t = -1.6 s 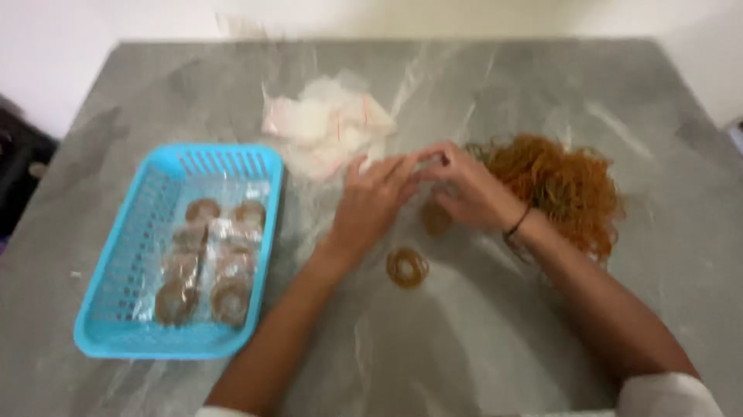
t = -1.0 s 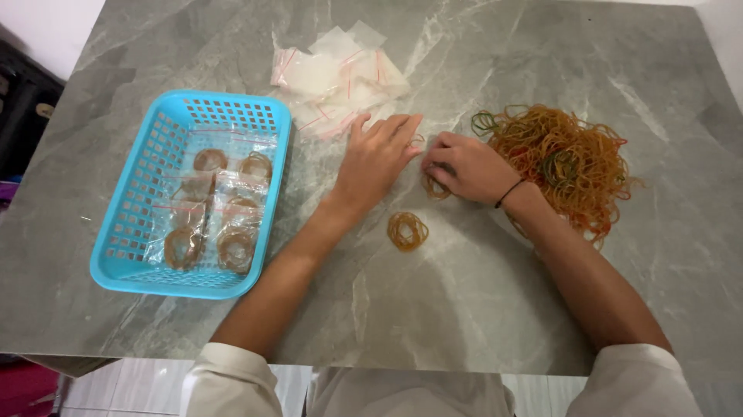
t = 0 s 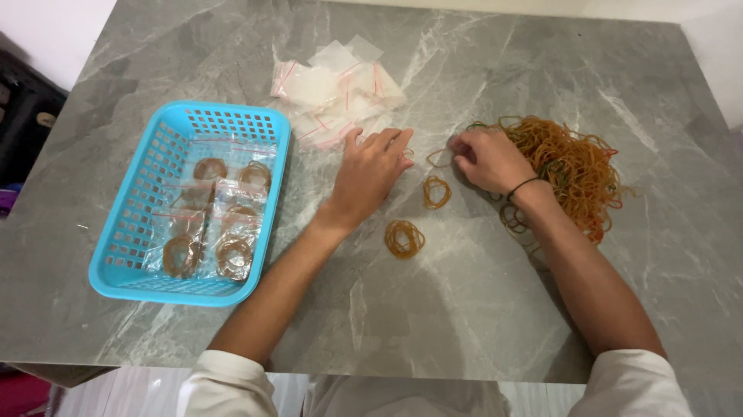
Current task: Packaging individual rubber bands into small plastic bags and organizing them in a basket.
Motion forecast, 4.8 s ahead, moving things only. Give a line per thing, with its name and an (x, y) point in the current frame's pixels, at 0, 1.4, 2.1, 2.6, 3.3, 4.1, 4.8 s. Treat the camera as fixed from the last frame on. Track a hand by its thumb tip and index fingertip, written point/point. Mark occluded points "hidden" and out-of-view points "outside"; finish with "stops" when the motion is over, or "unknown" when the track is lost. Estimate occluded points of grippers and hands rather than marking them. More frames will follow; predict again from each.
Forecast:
left hand: (411, 161)/(411, 131) (413, 168)/(416, 136) (412, 168)/(418, 135) (413, 166)/(416, 135) (414, 169)/(419, 136) (422, 171)/(425, 133) (421, 167)/(424, 133)
right hand: (456, 159)/(452, 149) (447, 162)/(458, 154) (450, 158)/(452, 152) (445, 182)/(446, 162) (454, 160)/(458, 154) (425, 162)/(422, 152) (429, 151)/(426, 147)

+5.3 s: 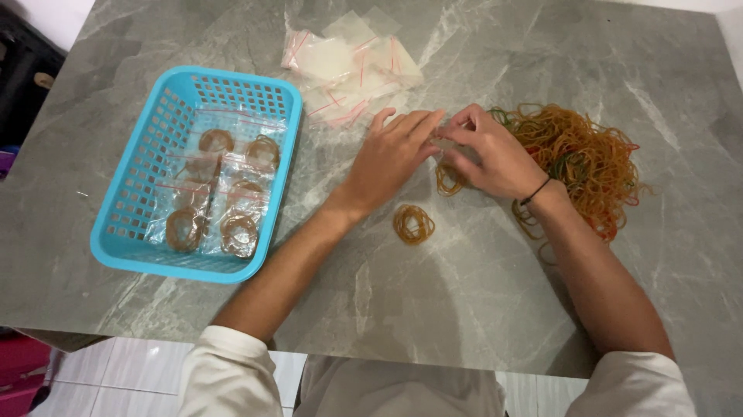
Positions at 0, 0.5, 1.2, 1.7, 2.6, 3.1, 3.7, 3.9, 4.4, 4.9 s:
tan rubber band: hidden hidden hidden hidden (445, 146) (449, 134) (446, 128) (441, 134) (441, 134) hidden
right hand: (447, 153)/(440, 138) (442, 150)/(433, 136) (451, 150)/(437, 135) (454, 180)/(462, 173) (463, 159)/(461, 142) (467, 139)/(473, 136) (464, 131)/(468, 131) (452, 137)/(455, 135) (454, 139)/(456, 134) (441, 142)/(437, 137)

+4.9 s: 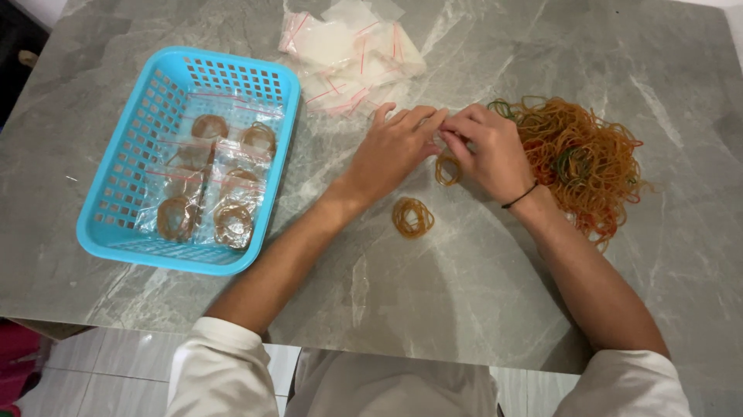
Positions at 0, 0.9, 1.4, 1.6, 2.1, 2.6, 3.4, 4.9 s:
tan rubber band: hidden hidden hidden hidden (455, 134) (440, 146) (446, 137) (452, 128)
left hand: (438, 152)/(449, 109) (439, 142)/(447, 103) (435, 136)/(441, 99) (435, 135)/(440, 97) (433, 136)/(438, 96) (433, 136)/(438, 98) (435, 135)/(440, 100) (436, 147)/(453, 105)
right hand: (444, 134)/(440, 129) (451, 144)/(435, 131) (460, 137)/(442, 122) (449, 158)/(445, 149) (462, 133)/(463, 127) (453, 146)/(454, 140) (462, 136)/(467, 132) (461, 143)/(466, 137)

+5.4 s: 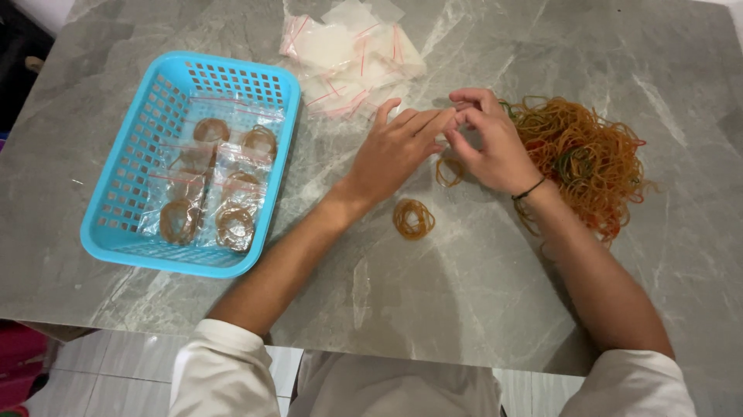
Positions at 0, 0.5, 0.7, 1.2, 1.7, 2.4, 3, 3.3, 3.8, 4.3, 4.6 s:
tan rubber band: hidden hidden hidden hidden hidden hidden hidden (443, 161) (442, 148) (438, 148) (440, 141)
left hand: (442, 146)/(454, 109) (439, 141)/(450, 105) (443, 144)/(454, 107) (446, 140)/(451, 105) (448, 146)/(456, 114) (442, 140)/(451, 106) (433, 130)/(438, 95) (433, 132)/(438, 97) (432, 135)/(438, 99) stops
right hand: (448, 133)/(453, 131) (445, 130)/(435, 132) (444, 133)/(439, 134) (446, 121)/(450, 120) (454, 147)/(427, 136) (449, 155)/(429, 140) (446, 165)/(447, 160) (454, 144)/(453, 140) (457, 155)/(454, 142) (451, 155)/(451, 141) (455, 141)/(464, 137)

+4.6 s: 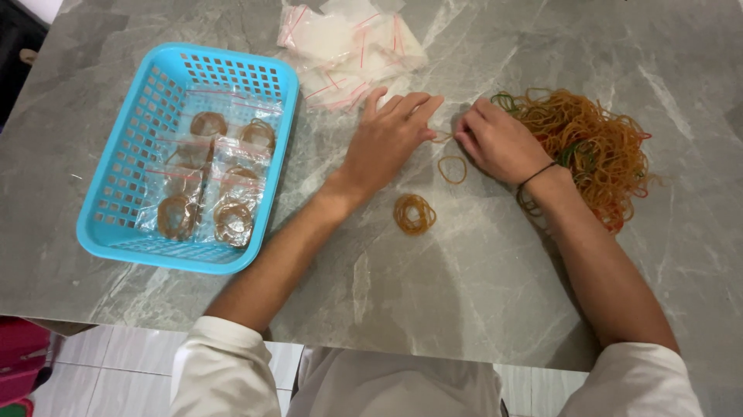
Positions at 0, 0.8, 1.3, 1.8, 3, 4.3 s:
tan rubber band: (452, 169) (452, 169) (452, 169) (452, 169) (463, 139) hidden
right hand: (457, 136)/(467, 131) (454, 118)/(458, 118) (452, 119)/(447, 120) (466, 141)/(433, 125) (470, 140)/(485, 130) (467, 130)/(447, 117)

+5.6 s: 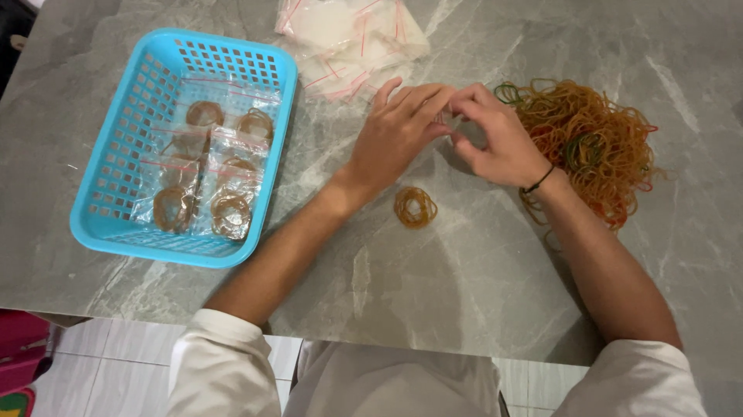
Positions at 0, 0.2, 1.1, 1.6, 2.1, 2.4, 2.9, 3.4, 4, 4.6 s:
small clear zip bag: (442, 118) (445, 117) (434, 124) (431, 126) (441, 116) (454, 104) (445, 107) (436, 122) (442, 126) (446, 122)
left hand: (451, 129)/(454, 88) (448, 129)/(453, 87) (451, 103)/(458, 92) (439, 91)/(441, 80) (442, 90)/(438, 68) (445, 106)/(448, 95) (441, 107)/(436, 100) (430, 101)/(433, 94) (433, 96)/(432, 99) (434, 94)/(432, 99)
right hand: (451, 134)/(441, 111) (460, 127)/(446, 102) (440, 146)/(443, 134) (442, 147)/(431, 113) (458, 118)/(451, 110) (464, 111)/(477, 69) (440, 121)/(444, 117) (452, 108)/(452, 100) (460, 102)/(462, 98) (466, 99)/(468, 95)

